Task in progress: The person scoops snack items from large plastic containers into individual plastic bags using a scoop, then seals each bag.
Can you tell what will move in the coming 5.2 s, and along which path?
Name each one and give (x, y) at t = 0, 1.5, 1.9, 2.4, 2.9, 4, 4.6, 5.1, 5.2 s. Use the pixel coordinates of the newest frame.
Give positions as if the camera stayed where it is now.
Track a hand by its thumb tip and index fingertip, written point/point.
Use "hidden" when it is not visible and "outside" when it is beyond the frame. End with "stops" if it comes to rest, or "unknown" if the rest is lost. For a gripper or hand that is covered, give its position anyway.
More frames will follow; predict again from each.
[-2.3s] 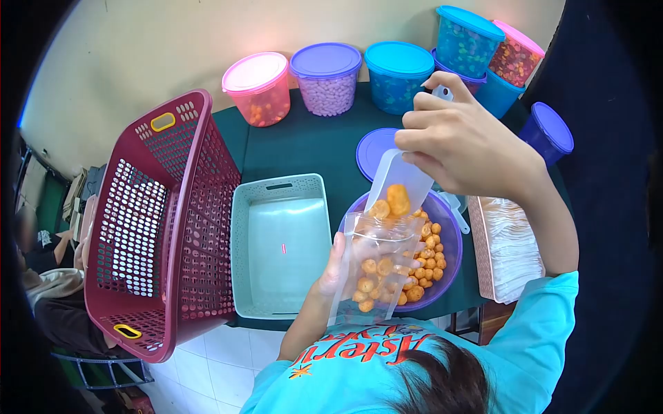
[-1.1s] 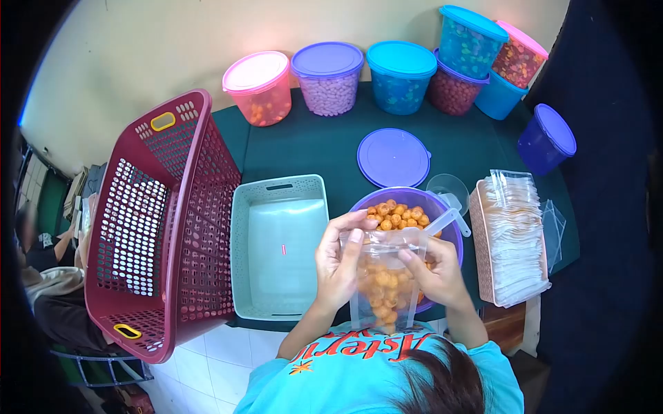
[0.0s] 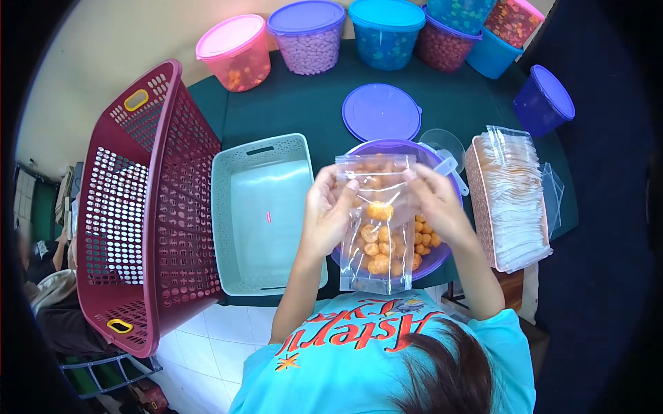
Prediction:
clear zip bag: (376, 224) (386, 173) (402, 176) (382, 171) (364, 216) (237, 189) (256, 223) stops
large translucent scoop: (435, 174) (435, 174) (435, 174) (435, 174) (435, 174) (435, 174) (435, 174) (488, 209) (510, 235)
left hand: (357, 182)/(358, 169) (348, 159)/(343, 147) (400, 182)/(369, 129) (349, 165)/(336, 139) (337, 251)/(312, 183) (231, 205)/(231, 198) (281, 233)/(252, 223) (371, 290)/(353, 272) (373, 283)/(351, 264)
right hand: (407, 175)/(394, 174) (494, 223)/(495, 210) (449, 158)/(429, 125) (418, 194)/(417, 154) (379, 227)/(386, 190) (494, 205)/(501, 181) (476, 201)/(478, 180) (509, 204)/(508, 186) (524, 246)/(527, 227)

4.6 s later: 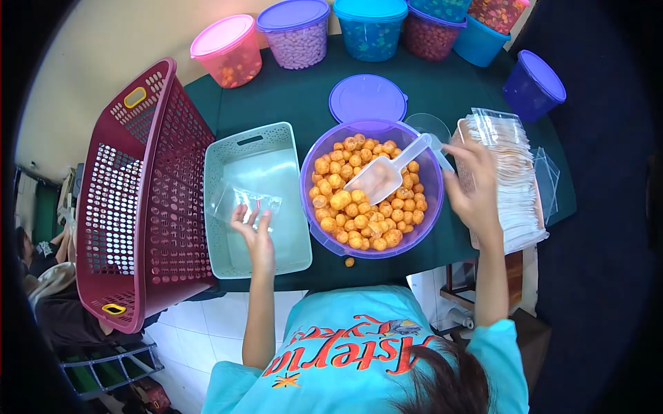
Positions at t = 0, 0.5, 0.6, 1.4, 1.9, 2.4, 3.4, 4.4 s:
clear zip bag: hidden hidden hidden hidden hidden hidden (511, 122) (439, 163)
large translucent scoop: (383, 176) (451, 161) (484, 196) (485, 216) (417, 180) (414, 185) stops
orange snack ball: (349, 262) (349, 262) (349, 262) (466, 230) hidden hidden hidden hidden
left hand: (264, 212)/(238, 204) (356, 273)/(338, 254) (359, 266)/(336, 247) (355, 242)/(340, 214) (334, 224)/(294, 182) (523, 178)/(532, 184) (503, 123)/(498, 119) (483, 242)/(463, 245)
right hand: (452, 171)/(451, 149) (486, 171)/(482, 152) (509, 218)/(511, 198) (451, 228)/(460, 223) (428, 210)/(441, 184) (512, 193)/(512, 175) (520, 124)/(519, 119) (476, 231)/(471, 218)

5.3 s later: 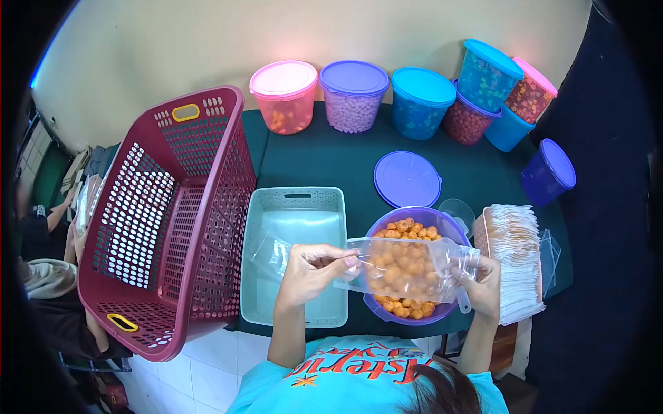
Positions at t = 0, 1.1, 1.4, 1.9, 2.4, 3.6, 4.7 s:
clear zip bag: (409, 268) (391, 334) (386, 321) (366, 301) (368, 301) (424, 245) (355, 257)
large translucent scoop: (452, 274) (450, 258) (457, 252) (413, 222) (424, 243) (452, 229) (463, 245)
left hand: (351, 258)/(355, 253) (408, 348)/(395, 303) (398, 343)/(375, 291) (380, 323)/(365, 275) (383, 323)/(367, 276) (436, 269)/(420, 219) (315, 312)/(342, 198)
right hand: (452, 272)/(451, 265) (454, 285)/(461, 268) (484, 254)/(477, 240) (442, 224)/(430, 216) (451, 235)/(438, 230) (487, 223)/(472, 213) (488, 237)/(479, 234)

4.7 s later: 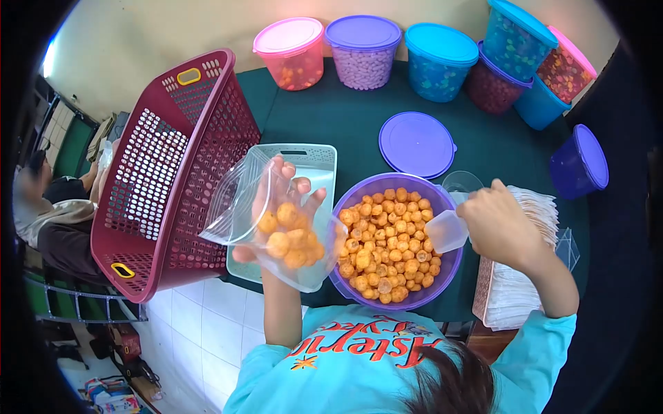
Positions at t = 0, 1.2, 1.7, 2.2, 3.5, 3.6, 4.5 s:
clear zip bag: (278, 226) (312, 213) (412, 208) (411, 213) (416, 230) (414, 235) (418, 304)
large translucent scoop: (450, 230) (448, 217) (469, 170) (481, 167) (430, 242) stops
left hand: (222, 274)/(277, 159) (319, 273)/(285, 146) (431, 245)/(408, 157) (430, 247)/(407, 160) (414, 205)/(399, 163) (405, 208)/(396, 177) (383, 288)/(388, 257)
right hand: (481, 227)/(471, 220) (489, 230)/(479, 209) (529, 169)/(515, 140) (534, 176)/(519, 147) (462, 176)/(431, 169) (457, 188)/(426, 177) (447, 277)/(427, 275)

